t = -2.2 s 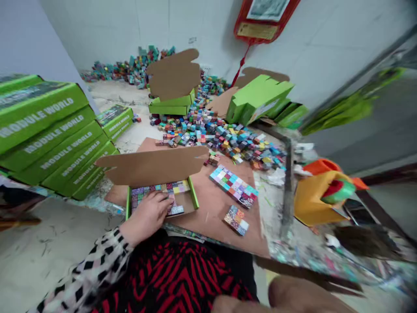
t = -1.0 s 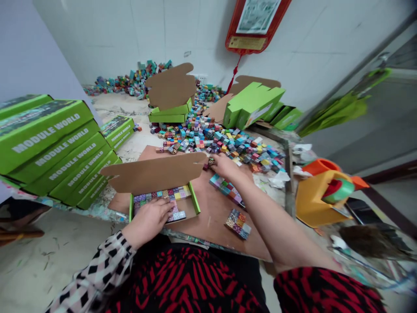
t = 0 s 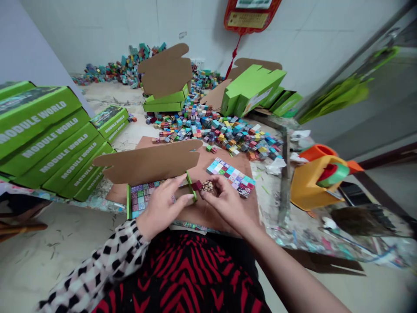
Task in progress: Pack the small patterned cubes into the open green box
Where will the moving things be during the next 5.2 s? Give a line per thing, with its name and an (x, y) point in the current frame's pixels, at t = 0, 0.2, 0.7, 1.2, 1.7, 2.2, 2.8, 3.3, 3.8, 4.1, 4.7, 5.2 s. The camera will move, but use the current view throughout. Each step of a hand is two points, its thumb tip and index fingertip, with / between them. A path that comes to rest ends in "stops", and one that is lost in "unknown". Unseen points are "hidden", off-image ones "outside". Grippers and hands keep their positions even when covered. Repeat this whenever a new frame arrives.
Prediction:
brown speckled cube cluster: (208, 186) (204, 188) (205, 187) (207, 178) (176, 192) (175, 193) (181, 194) hidden hidden hidden hidden hidden
maroon cube: (197, 185) (187, 186) (198, 192) (208, 198) (208, 198) (208, 198) (208, 198) (208, 198) hidden hidden hidden hidden
left hand: (187, 195)/(188, 179) (190, 191)/(192, 182) (203, 209)/(210, 209) (193, 203)/(200, 198) (174, 207)/(175, 197) (173, 207)/(175, 198) (175, 207)/(176, 194) (181, 205)/(182, 193) stops
right hand: (202, 192)/(206, 183) (200, 194)/(205, 187) (210, 185)/(206, 180) (210, 183)/(206, 177) (183, 192)/(180, 193) (182, 193)/(179, 193) (183, 196)/(183, 198) (209, 183)/(206, 185) (207, 197)/(206, 202) (206, 200)/(205, 202) (190, 189)/(187, 189) (184, 188)/(184, 190)

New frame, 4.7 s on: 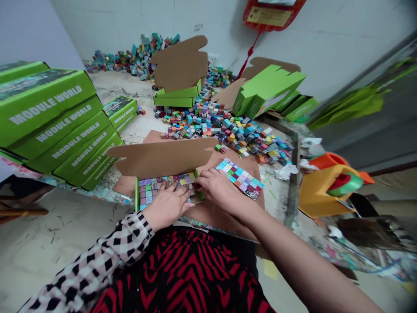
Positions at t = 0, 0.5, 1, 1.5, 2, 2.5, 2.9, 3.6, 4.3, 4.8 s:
green and maroon cube strip: (220, 148) (220, 148) (220, 148) (220, 148) (220, 148) (220, 148) (218, 147) (217, 190) stops
right hand: (200, 186)/(196, 186) (193, 185)/(193, 187) (200, 193)/(196, 195) (196, 193)/(195, 197) (197, 197)/(198, 199) (222, 167)/(213, 168) (218, 149)/(217, 146) (219, 195)/(218, 191) (219, 188)/(213, 183) (220, 195)/(217, 194)

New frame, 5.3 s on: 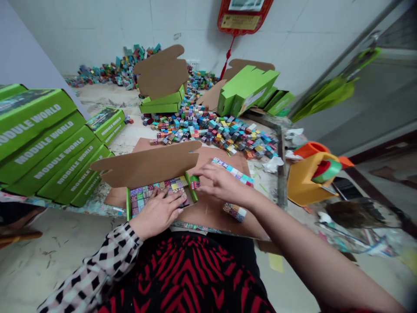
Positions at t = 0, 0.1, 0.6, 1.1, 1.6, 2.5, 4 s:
right hand: (199, 188)/(191, 177) (193, 192)/(186, 184) (188, 191)/(190, 193) (184, 193)/(179, 187) (184, 189)/(184, 191) (189, 199)/(189, 192) (186, 192)/(187, 192)

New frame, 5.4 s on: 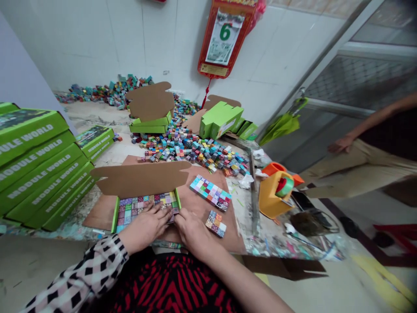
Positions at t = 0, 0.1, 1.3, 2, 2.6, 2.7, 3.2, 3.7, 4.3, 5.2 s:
blue patterned cube strip: hidden hidden (247, 162) (191, 207) (194, 209) (194, 209) (195, 214) (192, 218) stops
teal cube: hidden hidden hidden hidden hidden hidden (198, 203) (179, 208) (175, 217) hidden
left hand: (166, 224)/(174, 213) (167, 224)/(173, 212) (162, 227)/(165, 212) (161, 226)/(164, 212) (192, 234)/(194, 219) (195, 233)/(194, 216) (197, 231)/(198, 216) (171, 228)/(174, 220) (165, 226)/(169, 221) (164, 227)/(169, 221)
right hand: (177, 223)/(174, 226) (178, 225)/(174, 227) (243, 165)/(246, 161) (194, 212)/(194, 207) (202, 208)/(191, 208) (202, 209)/(192, 209) (201, 205)/(194, 201) (183, 209)/(177, 205) (179, 213)/(178, 216) unknown

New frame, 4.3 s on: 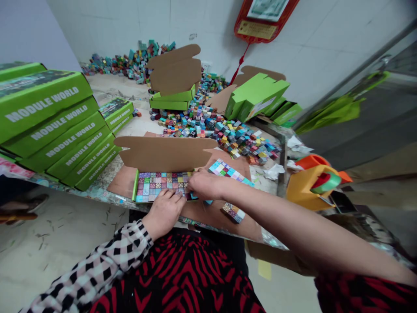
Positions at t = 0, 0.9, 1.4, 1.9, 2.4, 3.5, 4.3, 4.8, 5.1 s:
left hand: (182, 203)/(186, 198) (181, 203)/(185, 198) (181, 203)/(186, 199) (181, 203)/(185, 199) (181, 203)/(185, 199) (184, 203)/(194, 198) (183, 202)/(204, 201) unknown

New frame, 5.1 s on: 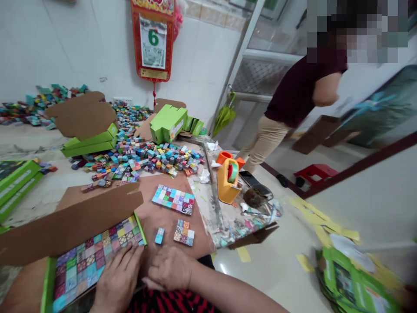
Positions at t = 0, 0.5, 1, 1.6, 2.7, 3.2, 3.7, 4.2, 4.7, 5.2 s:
left hand: (133, 262)/(142, 248) (142, 279)/(148, 270) (153, 284)/(145, 294) (155, 291)/(148, 293) (134, 291)/(124, 305) (125, 253)/(125, 236) (131, 262)/(126, 237) (131, 243)/(131, 235) (137, 244)/(134, 228) (138, 245)/(136, 229)
right hand: (142, 285)/(156, 274) (147, 276)/(154, 274) (153, 281)/(155, 278) (152, 279)/(154, 277) (144, 247)/(136, 235) (144, 243)/(134, 236) (142, 247)/(134, 238) (155, 253)/(139, 247) (150, 256)/(137, 249) (147, 260)/(138, 250)

